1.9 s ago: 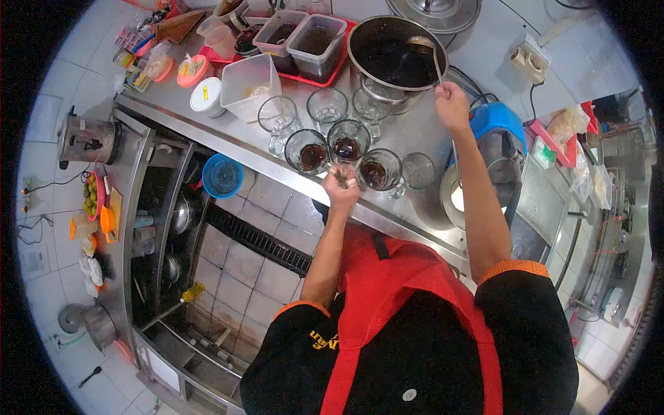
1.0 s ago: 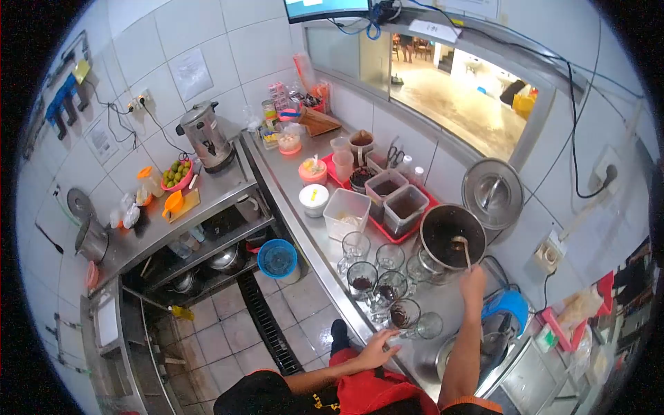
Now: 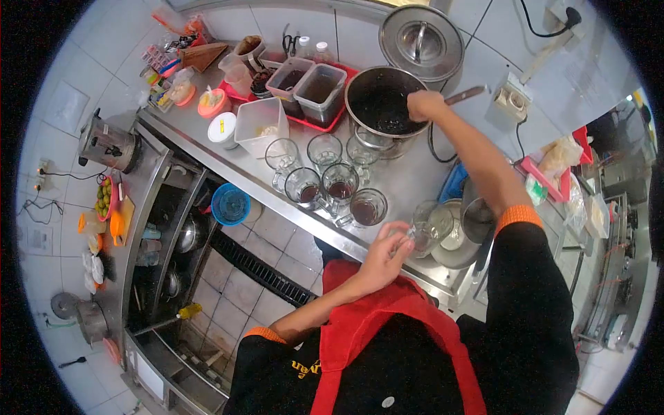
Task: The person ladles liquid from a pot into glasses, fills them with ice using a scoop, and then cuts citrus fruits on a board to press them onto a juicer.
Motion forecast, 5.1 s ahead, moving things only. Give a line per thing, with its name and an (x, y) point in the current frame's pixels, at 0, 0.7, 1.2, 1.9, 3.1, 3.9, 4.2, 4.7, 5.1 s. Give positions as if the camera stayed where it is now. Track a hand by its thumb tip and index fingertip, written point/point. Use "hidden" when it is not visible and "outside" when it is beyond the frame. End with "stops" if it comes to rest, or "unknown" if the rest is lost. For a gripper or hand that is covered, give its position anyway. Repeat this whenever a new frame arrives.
large steel ladle: (423, 108) (424, 72) (421, 50) (439, 83) (414, 163) stops
glass mug: (430, 224) (345, 91) (388, 63) (388, 75) (411, 238) (403, 227) stops
left hand: (410, 242)/(409, 244) (336, 86)/(320, 81) (385, 58)/(364, 64) (383, 69)/(374, 65) (399, 253)/(393, 253) (348, 218)/(330, 203) (345, 208)/(340, 207) (344, 209)/(336, 210) (348, 218)/(337, 205)
right hand: (418, 108)/(419, 110) (441, 58)/(447, 59) (431, 27)/(439, 17) (426, 111)/(438, 104) (414, 237)/(427, 215) (398, 238)/(417, 210) (395, 237)/(420, 211) (399, 229)/(425, 208) (394, 234)/(421, 208)

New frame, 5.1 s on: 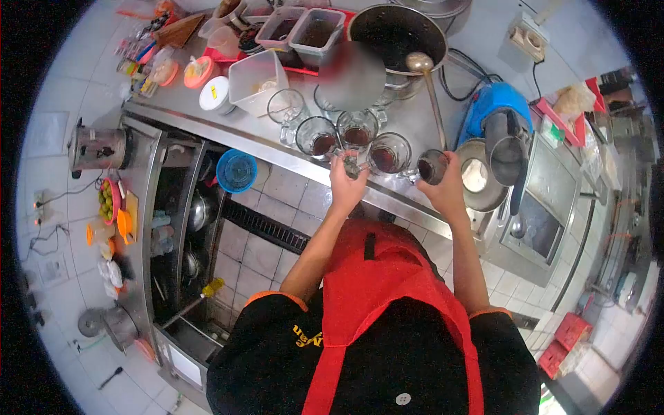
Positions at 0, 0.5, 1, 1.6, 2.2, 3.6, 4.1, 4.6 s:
small dark-bowled ladle: hidden hidden hidden (328, 34) (334, 10) (294, 64) (331, 19) (312, 18)
glass mug: (286, 109) (286, 109) (289, 107) (292, 105) (290, 85) (297, 74) (297, 84) (300, 85)
left hand: (368, 165)/(355, 153) (300, 151)/(286, 145) (295, 145)/(281, 136) (286, 131)/(296, 137) (279, 94)/(287, 104) (289, 82)/(296, 93) (289, 89)/(297, 99) (288, 100)/(296, 107)
right hand: (421, 179)/(446, 149) (340, 129)/(340, 113) (312, 106)/(315, 104) (326, 31)/(339, 23) outside (320, 97)/(322, 89) (364, 1)/(369, 6) (319, 8)/(330, 10)

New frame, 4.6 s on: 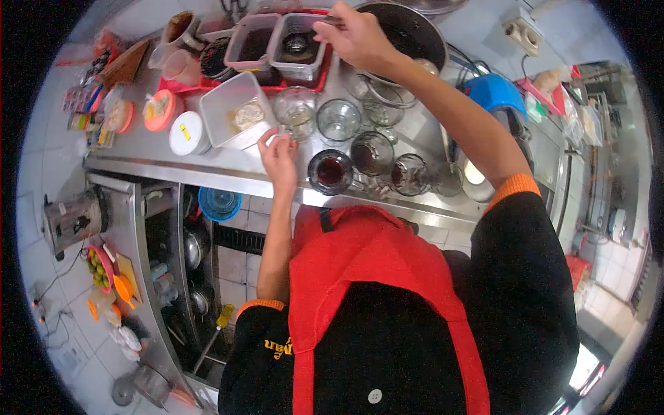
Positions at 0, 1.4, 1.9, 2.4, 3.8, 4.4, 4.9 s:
small dark-bowled ladle: (311, 34) (371, 103) (362, 135) (313, 33) (460, 98) (483, 127) (474, 143)
glass mug: (295, 112) (289, 125) stops
glass mug: (383, 107) (383, 107) (383, 107) (383, 107) (383, 107) (391, 114) (407, 126)
left hand: (284, 132)/(293, 137) (254, 185)/(253, 180) (261, 245)/(259, 247) (280, 242)/(287, 240) (362, 168)/(356, 153) (402, 135)/(401, 128) (410, 141)/(411, 130)
right hand: (321, 22)/(332, 22) (422, 112)/(425, 106) (399, 183)/(409, 177) (335, 41)/(347, 38) (523, 87)/(519, 90) (535, 129)/(530, 131) (500, 171)/(497, 169)

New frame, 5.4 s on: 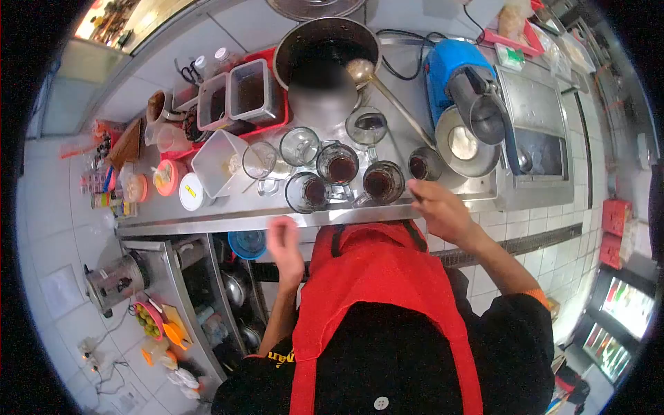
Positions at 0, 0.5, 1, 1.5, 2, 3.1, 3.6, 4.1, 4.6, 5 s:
small dark-bowled ladle: (391, 143) (248, 84) (240, 103) (249, 83) (236, 63) (138, 101) (207, 70) (239, 82) (231, 54) (186, 49)
bunch of three glass mugs: (342, 181) (342, 181) (345, 178) (340, 200) (243, 203) (197, 128) (189, 138) (183, 147) (189, 144) (196, 133)
left hand: (296, 223)/(291, 215) (370, 201)/(336, 186) (355, 187)/(346, 190) (348, 209)/(346, 215) (236, 216)/(230, 222) (191, 131)/(190, 133) (187, 145)/(186, 144) (180, 153)/(179, 154) (185, 150)/(184, 153) (193, 138)/(189, 143)
right hand: (419, 203)/(427, 202) (278, 56)/(283, 56) (236, 91)/(243, 82) (244, 39)/(254, 38) (231, 14)/(241, 13) (178, 102)/(171, 92) (218, 46)/(231, 43) (241, 44)/(252, 45) (229, 1)/(241, 3) outside

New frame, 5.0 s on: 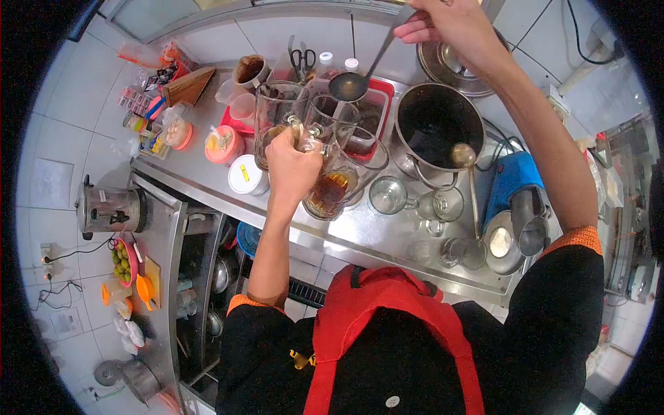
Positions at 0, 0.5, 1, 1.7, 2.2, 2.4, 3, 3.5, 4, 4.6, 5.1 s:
small dark-bowled ladle: (378, 58) (351, 113) (384, 103) (381, 105) (390, 68) (380, 64) (355, 155) (392, 111) (384, 138) hidden hidden
bunch of three glass mugs: (320, 137) (314, 131) (298, 141) (287, 145) (294, 138) (296, 133) (287, 129) (272, 177) (320, 296) (442, 344) (479, 334)
metal ice scoop: hidden hidden hidden hidden hidden hidden hidden hidden hidden (556, 289) (528, 261)
left hand: (315, 141)/(307, 141) (306, 135)/(302, 134) (291, 140)/(289, 141) (282, 143)/(278, 146) (287, 136)/(283, 136) (289, 133)/(284, 134) (280, 130)/(279, 126) (265, 185)/(261, 189) (321, 300)/(310, 306) (441, 353)/(435, 353) (479, 344)/(474, 343)
right hand: outside/(415, 6) (408, 170)/(408, 152) (403, 102)/(413, 99) (409, 64)/(416, 70) (423, 9)/(424, 12) outside/(417, 3) (428, 222)/(413, 202) (430, 99)/(437, 106) (401, 119)/(398, 120) (534, 302)/(531, 300) (532, 264)/(531, 262)

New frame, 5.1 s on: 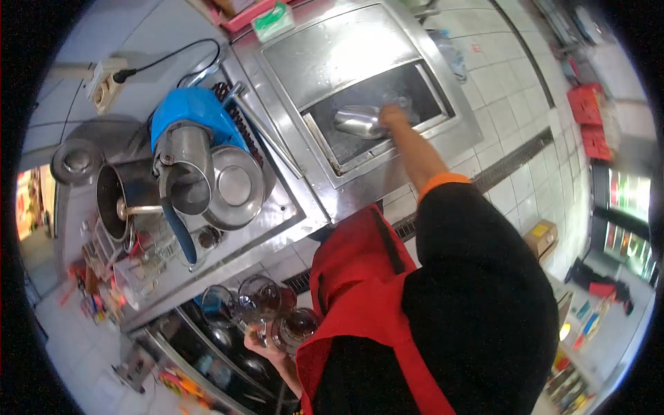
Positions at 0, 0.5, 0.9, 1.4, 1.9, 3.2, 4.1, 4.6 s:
bunch of three glass mugs: (259, 311) (303, 265) (306, 256) (314, 221) (339, 138) (316, 186) (336, 172) (390, 145)
metal ice scoop: (360, 121) (361, 122) (353, 118) (375, 114) (421, 59) (380, 109) (408, 80) (401, 38)
left hand: (269, 321)/(258, 324) (310, 272)/(308, 285) (317, 262)/(312, 274) (323, 229)/(320, 241) (342, 152)/(333, 160) (324, 198)/(309, 210) (338, 186)/(330, 195) (378, 156)/(372, 162)
right hand: (381, 115)/(382, 111) (373, 109)/(372, 105) (367, 110)/(354, 110) (377, 101)/(372, 96) (414, 35)/(403, 34) (395, 97)/(390, 93) (420, 60)/(407, 58) (405, 5)/(399, 9)

